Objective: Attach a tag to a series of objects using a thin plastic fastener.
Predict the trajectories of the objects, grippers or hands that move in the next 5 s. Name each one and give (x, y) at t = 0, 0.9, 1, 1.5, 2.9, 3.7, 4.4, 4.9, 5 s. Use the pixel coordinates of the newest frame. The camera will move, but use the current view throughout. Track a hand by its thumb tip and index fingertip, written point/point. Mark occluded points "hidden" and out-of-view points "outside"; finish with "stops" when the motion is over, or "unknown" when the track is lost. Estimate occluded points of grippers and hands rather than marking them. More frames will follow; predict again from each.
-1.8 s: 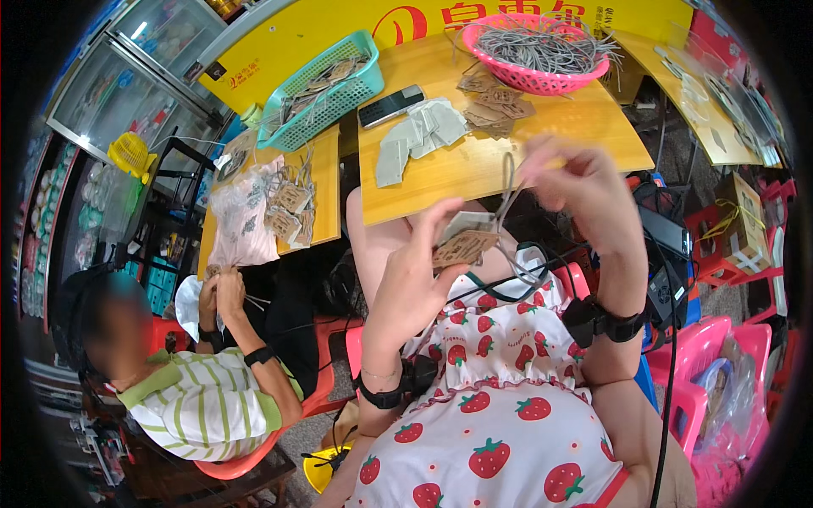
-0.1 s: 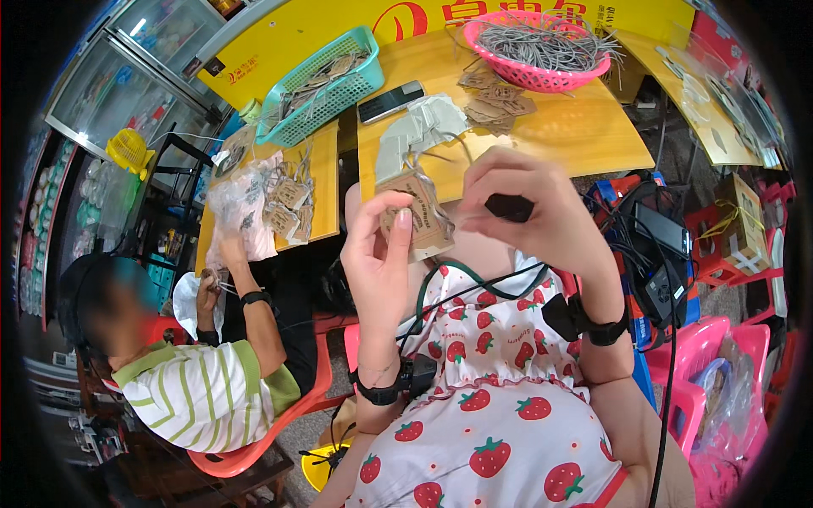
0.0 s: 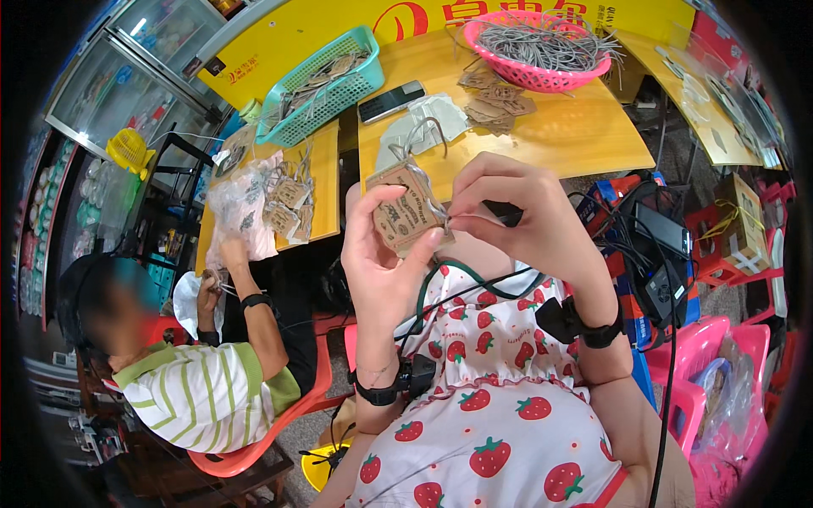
brown and grey tag set with grey cord: (409, 211) (422, 217) (420, 214) (427, 215) (426, 226) (428, 245) (438, 257) (442, 262) (440, 268)
left hand: (431, 225)/(402, 194) (461, 248)/(416, 204) (459, 243)/(413, 200) (455, 237)/(423, 200) (458, 242)/(414, 190) (460, 247)/(433, 221) (467, 263)/(462, 231) (469, 268)/(468, 236) (471, 280)/(472, 243)
right hand: (463, 225)/(466, 213) (459, 187)/(457, 184) (453, 187)/(456, 181) (458, 186)/(469, 169) (486, 172)/(492, 194) (486, 219)/(478, 207) (495, 199)/(495, 188) (482, 196)/(482, 188) (481, 199)/(481, 190)

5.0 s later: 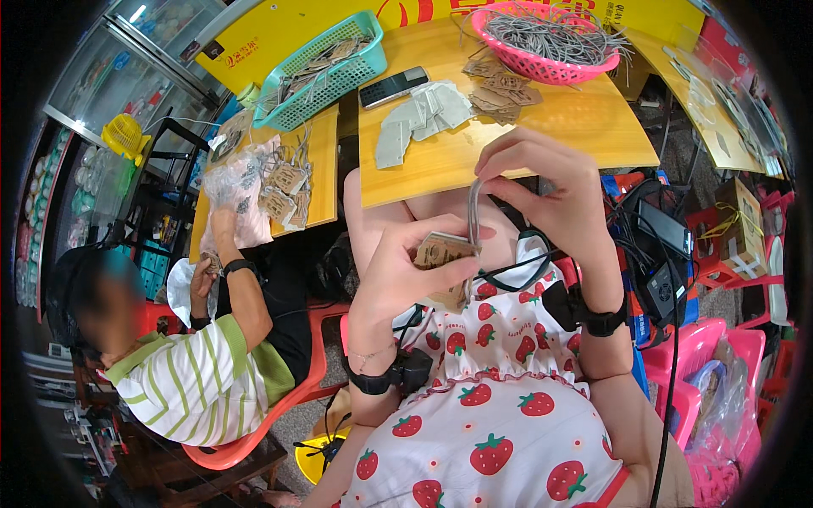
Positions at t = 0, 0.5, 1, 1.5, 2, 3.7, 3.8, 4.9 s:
brown and grey tag set with grey cord: (445, 258) (396, 251) (426, 231) (438, 232) (441, 219) (493, 260) (492, 260) (499, 255)
left hand: (476, 271)/(478, 233) (436, 264)/(421, 193) (454, 224)/(440, 170) (457, 227)/(450, 174) (450, 223)/(425, 188) (489, 257)/(500, 223) (491, 258)/(503, 224) (500, 254)/(499, 200)
right hand: (491, 188)/(492, 178) (470, 196)/(470, 185) (472, 211)/(462, 195) (465, 211)/(476, 190) (462, 195)/(472, 180) (504, 143)/(506, 151) (508, 140)/(509, 148) (566, 102)/(552, 111)

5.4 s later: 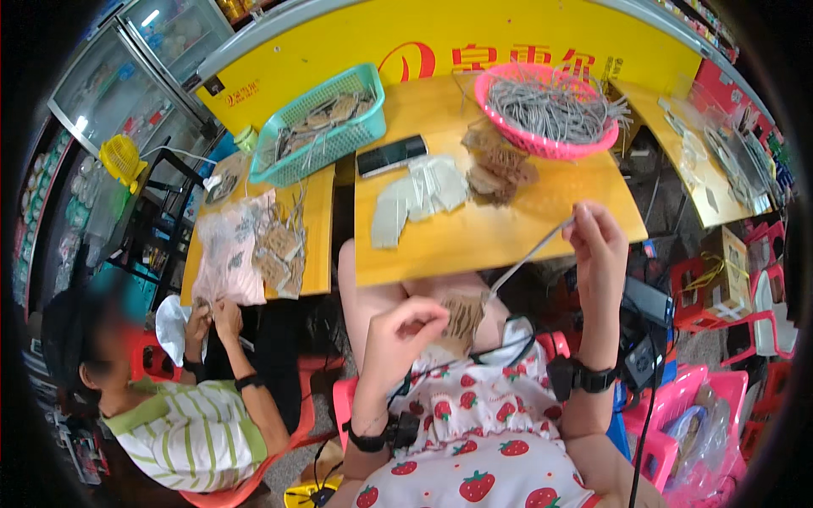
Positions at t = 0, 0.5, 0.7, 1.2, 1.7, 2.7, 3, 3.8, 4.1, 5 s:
brown and grey tag set with grey cord: (459, 323) (368, 220) (342, 124) (345, 107) stops
brown printed tag: hidden hidden hidden (520, 177) (522, 185) (447, 251) (444, 252) (428, 242) (428, 243) (430, 227)
grey backing card: (387, 222) (387, 222) (387, 222) (387, 222) (383, 230) (422, 241) (430, 232) (411, 230) (411, 231) (442, 234)
left hand: (442, 323)/(439, 309) (347, 206)/(343, 191) (326, 117)/(321, 108) (397, 212)/(366, 179) (385, 245)/(366, 216) (415, 251)/(406, 235) (430, 258)/(422, 239) (427, 270)/(410, 216) (429, 275)/(411, 217) (435, 242)/(425, 215)
right hand: (583, 208)/(575, 205) (576, 156)/(573, 151) (563, 141)/(561, 136) (518, 192)/(530, 182) (525, 198)/(534, 184) (472, 244)/(459, 216) (459, 238)/(456, 222) (436, 274)/(421, 231) (438, 274)/(418, 230) (452, 232)/(452, 233)

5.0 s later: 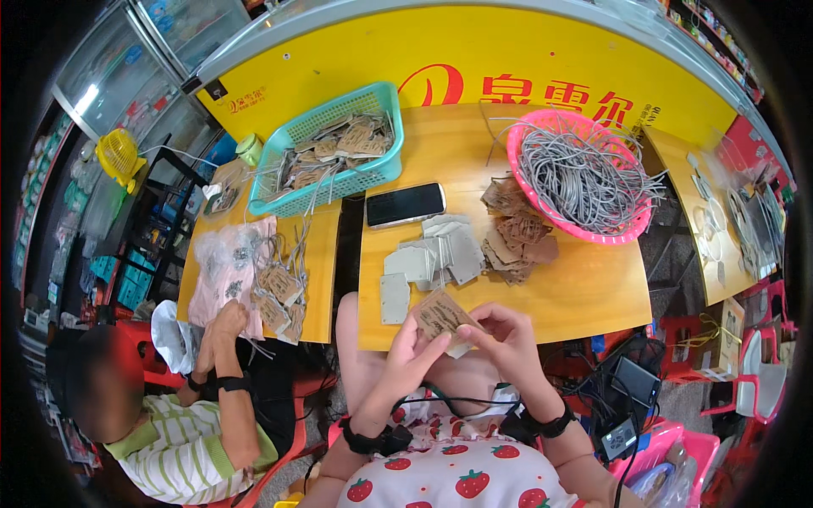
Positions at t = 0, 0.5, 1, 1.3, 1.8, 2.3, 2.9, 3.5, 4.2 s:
brown printed tag: (441, 317) (435, 331) (426, 349) (425, 367) (441, 432) (364, 457) (374, 468) (332, 416) hidden
grey backing card: (452, 335) (443, 347) (434, 370) (426, 394) (408, 441) (386, 493) (391, 504) hidden hidden
grey cord: hidden (596, 193) (518, 278) (410, 388) (483, 472) (431, 476) (429, 491) outside (491, 476)
left hand: (444, 335)/(437, 300) (433, 338)/(424, 303) (430, 362)/(442, 352) (420, 384)/(440, 379) (454, 454)/(453, 437) (397, 476)/(381, 467) (403, 487)/(387, 476) (370, 429)/(354, 420) unknown
right hand: (463, 329)/(462, 326) (597, 194)/(606, 192) (509, 326)/(511, 321) (445, 419)/(449, 408) (498, 447)/(479, 437) (441, 476)/(444, 476) (427, 495)/(423, 488) outside outside/(640, 492)

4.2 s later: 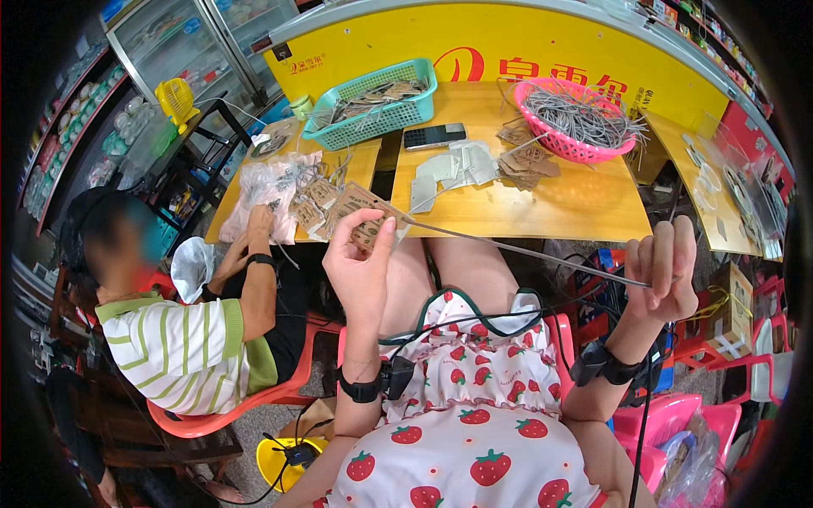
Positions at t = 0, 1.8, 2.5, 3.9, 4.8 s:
brown printed tag: hidden (250, 243) (231, 251) (409, 241) (374, 229)
grey cord: (521, 251) (382, 264) (391, 256) (459, 269) (501, 222)
right hand: (691, 276)/(680, 259) (473, 288)/(476, 319) (504, 276)/(504, 300) (480, 267)/(481, 258) (597, 220)/(597, 212)

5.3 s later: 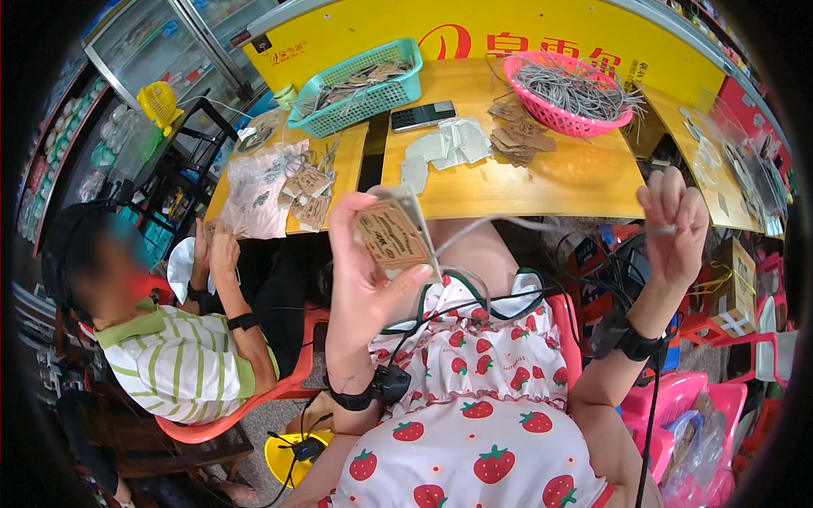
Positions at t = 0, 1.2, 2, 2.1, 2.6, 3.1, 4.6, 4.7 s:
brown printed tag: (393, 236) (432, 270) (465, 277) (451, 262) (306, 214) (357, 217) (451, 241) (454, 241)
grey backing card: (409, 224) (461, 247) (371, 216) (362, 214) (323, 202) (374, 211) hidden hidden
grey cord: (527, 225) (498, 298) (569, 208) (528, 169) (438, 220) (499, 176) (453, 200) (455, 201)
left hand: (429, 273)/(371, 196) (476, 317)/(418, 229) (472, 315)/(481, 250) (468, 306)/(466, 234) (350, 224)/(282, 185) (394, 232)/(335, 186) (474, 260)/(435, 205) (477, 265)/(440, 207)
right hand: (685, 244)/(675, 223) (487, 265)/(492, 224) (672, 160)/(666, 147) (642, 147)/(640, 137) (529, 241)/(523, 232) (602, 173)/(601, 169) (469, 238)/(474, 222) (467, 246)/(470, 226)

